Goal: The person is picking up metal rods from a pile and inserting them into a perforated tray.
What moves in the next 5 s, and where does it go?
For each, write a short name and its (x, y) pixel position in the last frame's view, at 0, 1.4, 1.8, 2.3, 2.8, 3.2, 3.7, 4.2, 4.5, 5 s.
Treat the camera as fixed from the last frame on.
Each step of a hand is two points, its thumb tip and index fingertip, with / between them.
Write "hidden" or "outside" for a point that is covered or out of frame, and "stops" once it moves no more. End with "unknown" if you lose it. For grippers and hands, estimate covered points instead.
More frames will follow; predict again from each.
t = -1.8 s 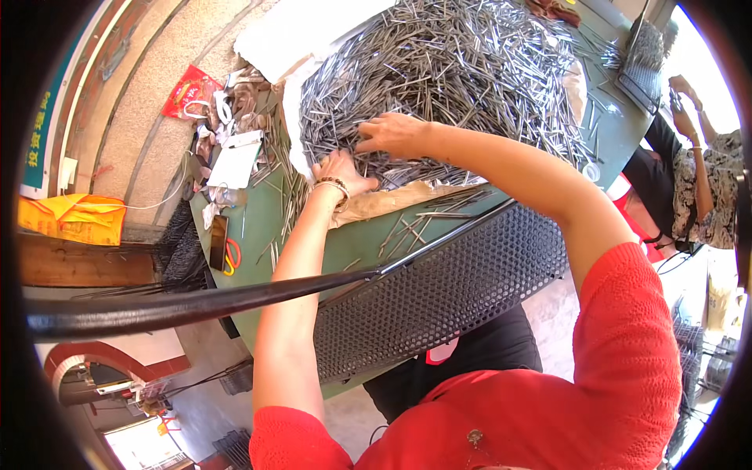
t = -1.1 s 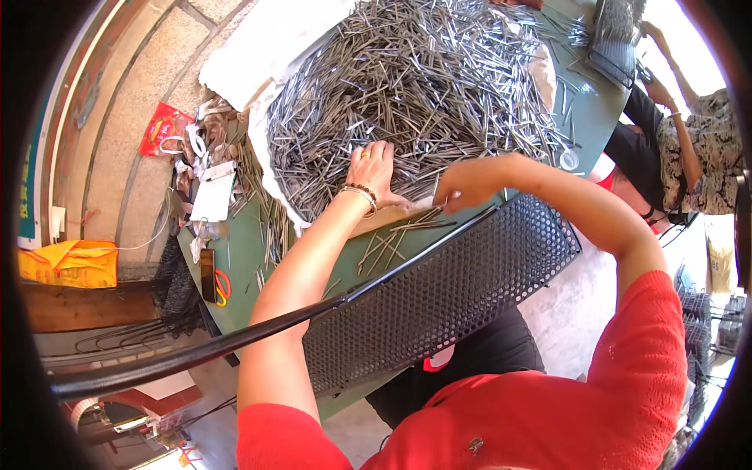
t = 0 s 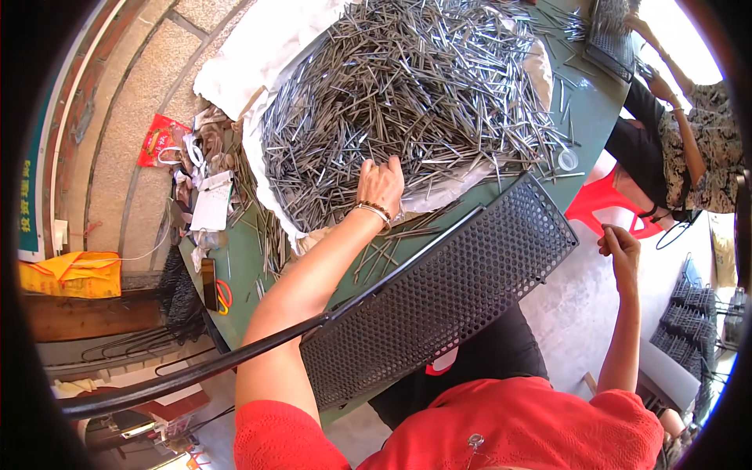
large bundle of metal rods: hidden (311, 144) (275, 153) (257, 168) (247, 167) (253, 127) (256, 127) (269, 85) (274, 76) (290, 110)
left hand: (391, 181)/(391, 167) (308, 130)/(305, 126) (253, 133)/(256, 133) (275, 155)/(258, 153) (233, 156)/(236, 157) (219, 130)/(229, 118) (238, 112)/(239, 112) (282, 68)/(266, 68) (294, 63)/(268, 58) (249, 122)/(262, 118)
right hand: (608, 230)/(602, 228) (584, 247)/(579, 246) (579, 253)/(575, 252) (573, 256)/(570, 258) (586, 244)/(581, 242) (412, 82)/(397, 88) (321, 66)/(294, 82) (306, 53)/(297, 64) (328, 51)/(314, 60) (340, 52)/(353, 51)

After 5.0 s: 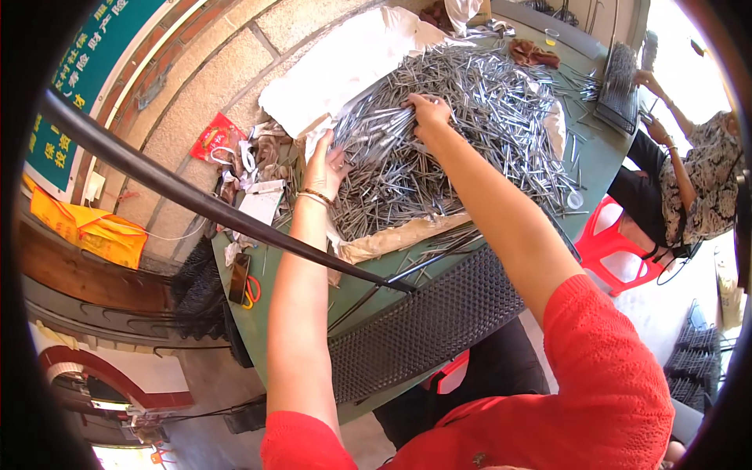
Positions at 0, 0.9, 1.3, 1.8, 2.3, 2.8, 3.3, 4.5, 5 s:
large bundle of metal rods: (367, 132) (311, 183) (277, 237) (276, 251) (248, 301) (397, 381) (443, 406) (375, 406) (329, 410)
small bunch of metal rods: hidden hidden hidden hidden hidden hidden hidden (371, 384) (299, 345)
left hand: (337, 130)/(340, 133) (337, 195)/(335, 196) (298, 237)/(297, 237) (285, 237)/(289, 241) (237, 285)/(243, 284) (422, 375)/(416, 371) (465, 412)/(467, 400) (385, 409)/(389, 392) (337, 410)/(336, 395)
right hand: (413, 94)/(422, 96) (290, 192)/(294, 153) (356, 179)/(355, 167) (431, 184)/(431, 180) (471, 326)/(455, 304) (430, 359)/(414, 368) (451, 347)/(405, 367) (357, 372)/(362, 367) (289, 335)/(289, 327)

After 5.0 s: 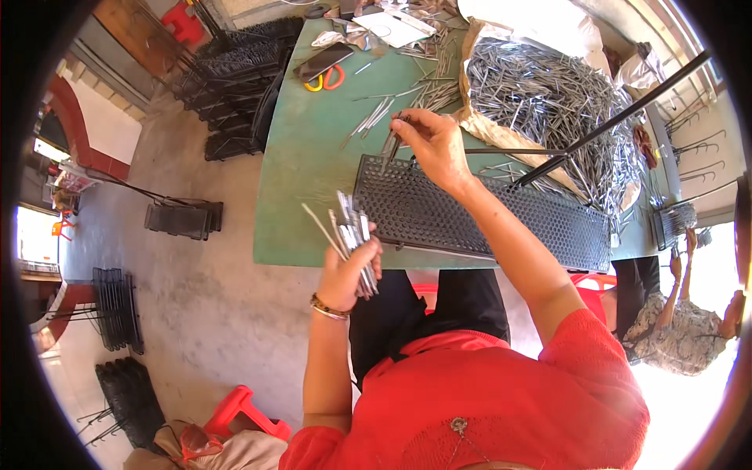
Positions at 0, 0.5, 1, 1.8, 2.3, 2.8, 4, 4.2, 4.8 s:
large bundle of metal rods: (355, 241) (336, 230) (334, 252) (397, 276) (399, 278) (402, 280) stops
small bunch of metal rods: (391, 146) (383, 142) (381, 156) (392, 159) (389, 166) (385, 168) (400, 166) (400, 167) (401, 173)
left hand: (373, 243)/(372, 228) (351, 230)/(347, 228) (355, 255)/(349, 254) (417, 282)/(420, 272) (418, 284)/(421, 276) (421, 287)/(426, 279) (423, 288)/(427, 280) unknown
right hand: (397, 127)/(397, 122) (389, 131)/(392, 120) (386, 147)/(390, 136) (399, 151)/(400, 140) (396, 159)/(397, 147) (389, 162)/(390, 153) (403, 156)/(405, 144) (405, 159)/(406, 147) (404, 167)/(404, 155)

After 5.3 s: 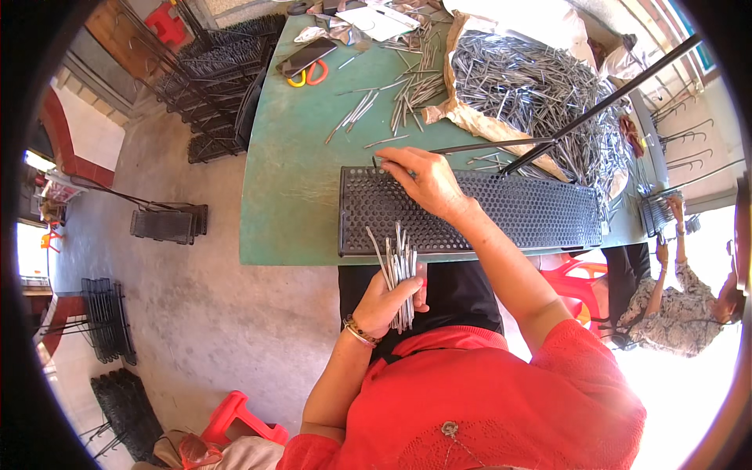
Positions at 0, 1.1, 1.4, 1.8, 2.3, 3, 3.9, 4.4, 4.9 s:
large bundle of metal rods: (399, 275) (396, 281) (394, 280) (393, 281) (392, 281) (396, 278) (383, 276) (387, 277) (390, 276)
left hand: (420, 280)/(423, 270) (417, 284)/(421, 274) (415, 285)/(419, 274) (414, 285)/(418, 274) (413, 286)/(418, 274) (414, 281)/(418, 270) (389, 269)/(406, 269) (378, 261)/(409, 271) (407, 281)/(415, 271)
right hand: (390, 169)/(384, 154) (393, 169)/(390, 150) (365, 160)/(357, 136) (372, 172)/(378, 166) (372, 166)/(377, 162) (382, 144)/(384, 137) (367, 159)/(368, 155) (379, 141)/(382, 138) (376, 162)/(375, 155)

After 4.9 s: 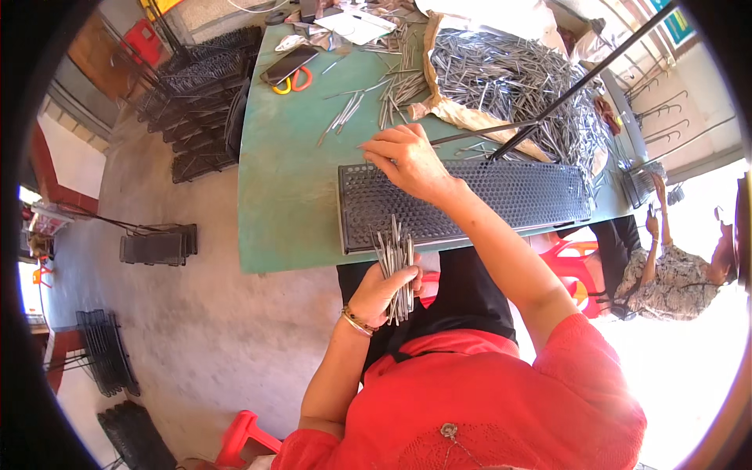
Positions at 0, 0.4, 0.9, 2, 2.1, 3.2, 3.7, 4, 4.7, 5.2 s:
small bunch of metal rods: hidden hidden hidden (400, 225) (399, 225) (359, 161) (360, 161) (357, 160) hidden hidden
left hand: (414, 270)/(420, 261) (417, 268)/(421, 258) (417, 262)/(422, 250) (422, 264)/(424, 246) (420, 263)/(421, 245) stops
right hand: (373, 158)/(371, 152) (375, 158)/(376, 153) (388, 155)/(388, 147) (403, 213)/(397, 220) (403, 212)/(397, 218) (361, 149)/(355, 140) (359, 151)/(352, 143) (355, 150)/(350, 140) (361, 167)/(354, 153) (360, 164)/(356, 153)

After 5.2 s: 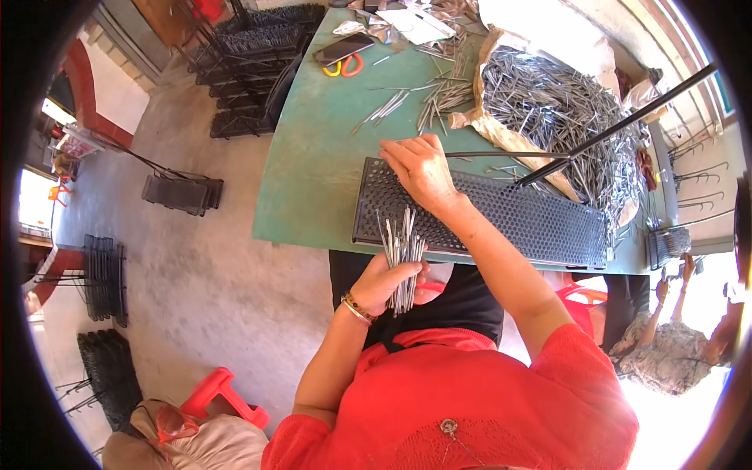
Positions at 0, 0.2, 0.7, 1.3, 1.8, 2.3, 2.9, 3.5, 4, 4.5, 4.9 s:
large bundle of metal rods: (402, 258) (403, 257) (403, 261) (405, 261) (412, 252) (412, 248) (390, 243) (411, 249) (414, 257) stops
small bunch of metal rods: hidden hidden hidden hidden (421, 242) (447, 212) (434, 197) (448, 188) (434, 170) hidden hidden
left hand: (417, 265)/(424, 249) (419, 266)/(427, 250) (420, 266)/(425, 250) (418, 263)/(425, 251) (429, 249)/(434, 237) (427, 242)/(432, 236) (410, 236)/(412, 230) (427, 247)/(429, 244) (433, 257)/(435, 254) stops
right hand: (387, 159)/(386, 147) (380, 168)/(383, 156) (385, 160)/(381, 151) (376, 159)/(375, 148) (422, 226)/(422, 232) (451, 180)/(446, 185) (443, 157)/(437, 158) (453, 162)/(449, 164) (433, 147)/(436, 140) (424, 160)/(426, 149) (434, 157)/(436, 147)

